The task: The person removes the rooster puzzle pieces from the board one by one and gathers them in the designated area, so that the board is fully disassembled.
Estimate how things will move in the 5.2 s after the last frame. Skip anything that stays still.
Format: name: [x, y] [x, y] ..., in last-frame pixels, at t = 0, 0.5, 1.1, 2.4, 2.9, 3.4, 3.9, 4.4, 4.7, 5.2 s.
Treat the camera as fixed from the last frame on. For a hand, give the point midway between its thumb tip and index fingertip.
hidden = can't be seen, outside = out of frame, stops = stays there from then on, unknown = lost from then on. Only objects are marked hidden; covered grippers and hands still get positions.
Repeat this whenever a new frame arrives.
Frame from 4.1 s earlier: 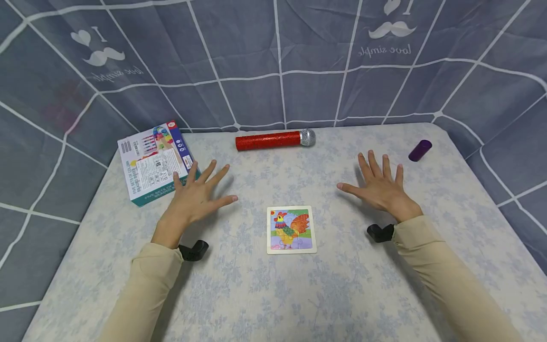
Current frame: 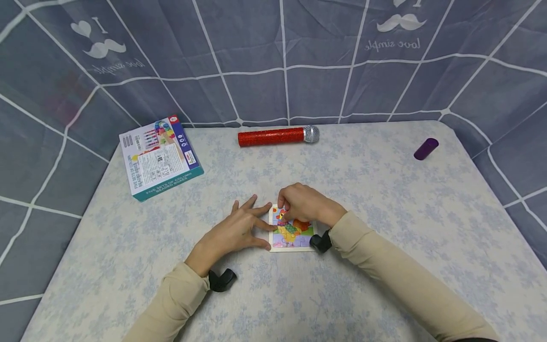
puzzle piece with orange sun and rooster face: [279, 214] [280, 213] [279, 211] [328, 208] [329, 208] [331, 211] hidden hidden hidden hidden
right hand: [279, 215] [279, 215] [277, 207] [327, 202] [328, 202] [313, 202] [291, 216] [289, 217] stops

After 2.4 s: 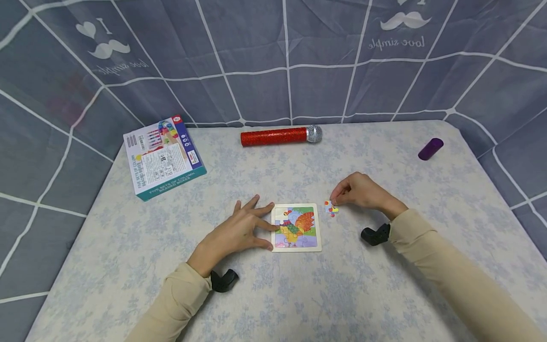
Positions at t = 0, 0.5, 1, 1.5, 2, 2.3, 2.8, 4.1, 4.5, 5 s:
right hand: [330, 202] [330, 203] [315, 202] [294, 216] [292, 217] [287, 217] [289, 215] [288, 216] [287, 213] [287, 218]

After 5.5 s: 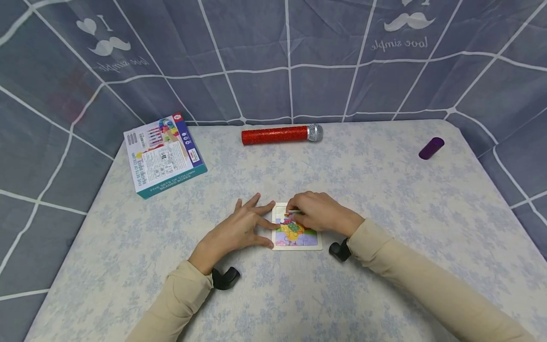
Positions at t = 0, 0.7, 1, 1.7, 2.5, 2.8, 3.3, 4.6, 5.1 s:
blue sky puzzle piece with rooster comb: [294, 213] [294, 210] [296, 210] [345, 206] [350, 206] [350, 206] [350, 207] hidden hidden
right hand: [287, 216] [289, 210] [295, 207] [342, 201] [350, 201] [350, 202] [345, 198] [300, 209] [299, 208]

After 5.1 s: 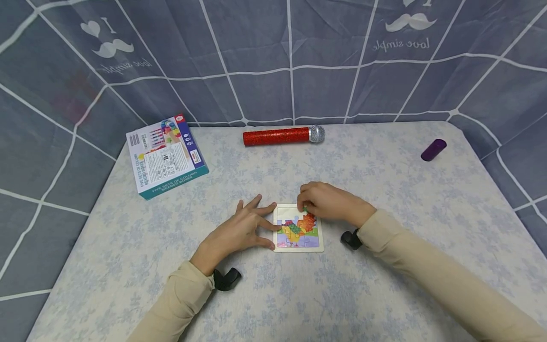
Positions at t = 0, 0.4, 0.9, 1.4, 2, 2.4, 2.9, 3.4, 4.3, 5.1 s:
green puzzle piece with red tail feathers: [309, 218] [309, 218] [309, 218] [309, 218] [309, 218] [309, 218] [309, 215] [310, 213] [357, 205] [374, 206]
right hand: [301, 209] [298, 210] [303, 210] [301, 210] [303, 209] [299, 210] [304, 213] [304, 213] [353, 197] [369, 199]

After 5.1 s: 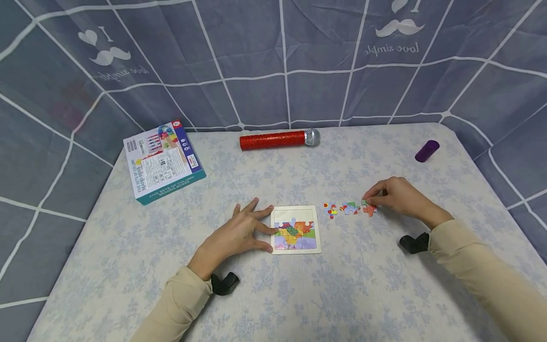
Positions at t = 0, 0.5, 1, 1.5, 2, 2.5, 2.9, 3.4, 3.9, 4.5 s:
blue and green puzzle piece with purple patch: [282, 228] [282, 228] [282, 228] [282, 228] [282, 228] [282, 228] [279, 228] [280, 229] [280, 230] [322, 224]
right hand: [364, 201] [365, 202] [361, 199] [307, 214] [281, 230] [281, 230] [281, 230] [282, 230] [282, 231] [323, 222]

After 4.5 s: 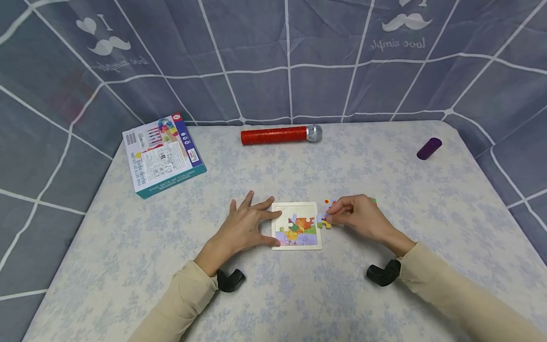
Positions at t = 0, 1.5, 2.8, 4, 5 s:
puzzle piece with green and yellow rooster body: [294, 226] [294, 226] [294, 226] [310, 225] [354, 224]
right hand: [325, 219] [335, 222] [296, 226] [315, 220] [355, 219]

